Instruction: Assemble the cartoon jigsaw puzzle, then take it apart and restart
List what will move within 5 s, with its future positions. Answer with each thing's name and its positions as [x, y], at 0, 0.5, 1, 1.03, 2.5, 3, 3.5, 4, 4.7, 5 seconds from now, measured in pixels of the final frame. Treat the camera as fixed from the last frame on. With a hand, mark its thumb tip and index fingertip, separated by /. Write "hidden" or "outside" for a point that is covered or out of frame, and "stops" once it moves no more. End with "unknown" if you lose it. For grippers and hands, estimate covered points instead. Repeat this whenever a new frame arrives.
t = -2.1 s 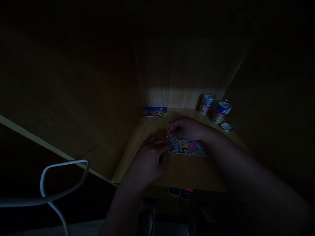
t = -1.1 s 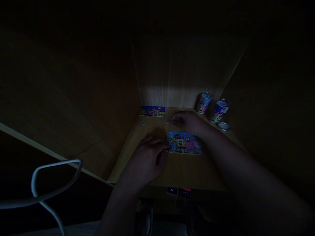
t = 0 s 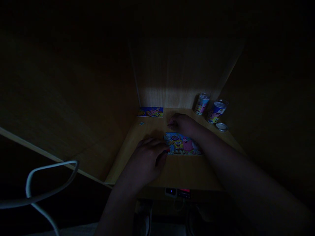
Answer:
small light blue puzzle piece: [169, 125] [169, 130] [172, 138] [172, 138] [170, 139] [171, 139] hidden hidden hidden hidden
small light blue puzzle piece: [141, 123] [141, 123] [141, 123] [141, 123] [141, 123] [141, 123] [141, 123] [143, 122] [164, 129] [163, 133]
right hand: [169, 127]/[170, 127] [170, 131]/[169, 130] [173, 141]/[172, 140] [173, 141]/[172, 140] [171, 143]/[172, 142] [171, 143]/[172, 142] [164, 130]/[164, 131] [146, 125]/[142, 130] [164, 130]/[164, 130] [164, 133]/[163, 133]

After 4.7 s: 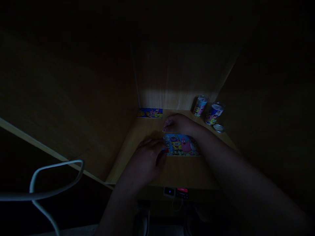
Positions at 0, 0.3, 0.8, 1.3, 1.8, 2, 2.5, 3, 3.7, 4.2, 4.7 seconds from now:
light blue cartoon jigsaw puzzle: [180, 146] [180, 146] [180, 146] [180, 146] [177, 143] [174, 143] [167, 140] [153, 129] [151, 116] [150, 114] [150, 113]
dark blue cartoon jigsaw puzzle: [150, 113] [150, 113] [150, 113] [150, 113] [150, 113] [150, 113] [156, 116] [171, 118] [190, 119] [187, 120] [177, 139]
left hand: [166, 154]/[170, 152] [166, 154]/[170, 152] [165, 154]/[170, 152] [163, 151]/[166, 150] [169, 155]/[174, 153] [167, 152]/[168, 155] [170, 156]/[174, 153] [166, 149]/[162, 136] [167, 129]/[160, 120] [162, 127]/[159, 120] [167, 128]/[165, 122]
right hand: [164, 131]/[164, 131] [164, 134]/[162, 134] [163, 136]/[163, 136] [179, 108]/[176, 113] [171, 115]/[168, 118] [160, 123]/[157, 121] [163, 123]/[163, 118] [175, 121]/[172, 115] [174, 121]/[180, 116] [173, 123]/[177, 118] [173, 150]/[173, 136]

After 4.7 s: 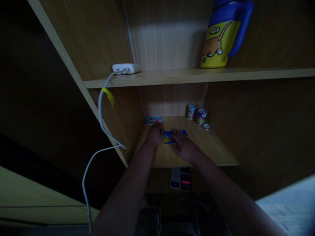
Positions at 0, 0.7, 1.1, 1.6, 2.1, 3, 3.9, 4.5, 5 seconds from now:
dark blue cartoon jigsaw puzzle: [175, 136] [171, 143] [170, 142] [169, 141] [169, 140] [168, 139] [166, 139] [168, 141] [170, 141]
left hand: [168, 130]/[166, 125] [166, 153]/[167, 149] [167, 151]/[169, 148] [168, 151]/[168, 147] [171, 150]/[174, 146] [176, 155]/[178, 152] [175, 154]/[177, 147] [176, 155]/[179, 152] [172, 151]/[173, 147]
right hand: [173, 144]/[173, 135] [183, 151]/[180, 149] [183, 153]/[179, 150] [181, 150]/[178, 150] [181, 148]/[178, 148] [181, 151]/[177, 145] [182, 146]/[183, 147] [182, 147]/[179, 140] [185, 144]/[185, 143]

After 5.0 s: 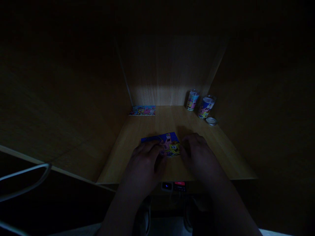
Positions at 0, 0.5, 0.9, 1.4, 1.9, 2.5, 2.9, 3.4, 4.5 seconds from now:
left hand: [164, 157]/[166, 151] [163, 156]/[165, 151] [165, 157]/[168, 152] [168, 162]/[168, 151] [165, 157]/[168, 152] [165, 155]/[168, 151] [167, 157]/[170, 154] [165, 156]/[168, 153] [163, 154]/[166, 153]
right hand: [182, 147]/[182, 145] [187, 143]/[185, 142] [176, 151]/[173, 149] [172, 159]/[170, 146] [172, 159]/[168, 148] [171, 159]/[168, 149] [169, 159]/[165, 151] [170, 161]/[167, 152] [174, 155]/[172, 157]

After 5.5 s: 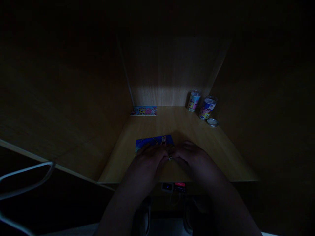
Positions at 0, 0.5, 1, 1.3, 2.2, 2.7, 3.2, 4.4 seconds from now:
dark blue cartoon jigsaw puzzle: [155, 143] [155, 143] [155, 141] [155, 142] [156, 144] [156, 143] [149, 139] [161, 145]
pink and yellow puzzle piece: hidden hidden hidden hidden hidden [162, 158] [168, 161] hidden
left hand: [166, 158]/[171, 159] [167, 160]/[171, 162] [167, 160]/[169, 162] [165, 159]/[172, 158] [156, 154]/[165, 152] [150, 157]/[163, 159] [150, 153]/[157, 149] [164, 158]/[168, 150]
right hand: [173, 157]/[171, 160] [172, 159]/[170, 160] [171, 164]/[170, 161] [175, 161]/[176, 164] [171, 161]/[167, 157] [166, 168]/[159, 162] [171, 168]/[168, 168] [176, 156]/[177, 156]

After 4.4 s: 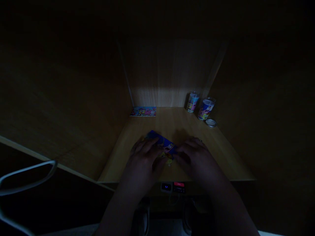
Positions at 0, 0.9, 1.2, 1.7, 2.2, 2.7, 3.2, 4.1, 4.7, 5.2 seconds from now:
dark blue cartoon jigsaw puzzle: [160, 145] [166, 148] [166, 153] [166, 155] [163, 144] [163, 144] [163, 144] [163, 144] [163, 144] [162, 142]
blue and yellow puzzle piece: hidden hidden hidden hidden [171, 160] [171, 157] [181, 150] [181, 151] [182, 151] [187, 145]
yellow patterned puzzle piece: hidden hidden hidden hidden [164, 160] [165, 157] [162, 156] [155, 158] [162, 158] hidden
left hand: [163, 158]/[167, 150] [171, 189]/[172, 166] [171, 187]/[171, 165] [168, 185]/[171, 169] [167, 164]/[171, 161] [164, 159]/[168, 160] [162, 160]/[162, 157] [153, 161]/[152, 161] [161, 158]/[161, 162] [182, 167]/[183, 169]
right hand: [175, 156]/[176, 156] [170, 166]/[172, 161] [172, 184]/[168, 158] [178, 167]/[174, 153] [171, 164]/[168, 162] [174, 159]/[170, 160] [187, 153]/[183, 151] [188, 153]/[184, 155] [187, 154]/[185, 155] [192, 147]/[190, 147]

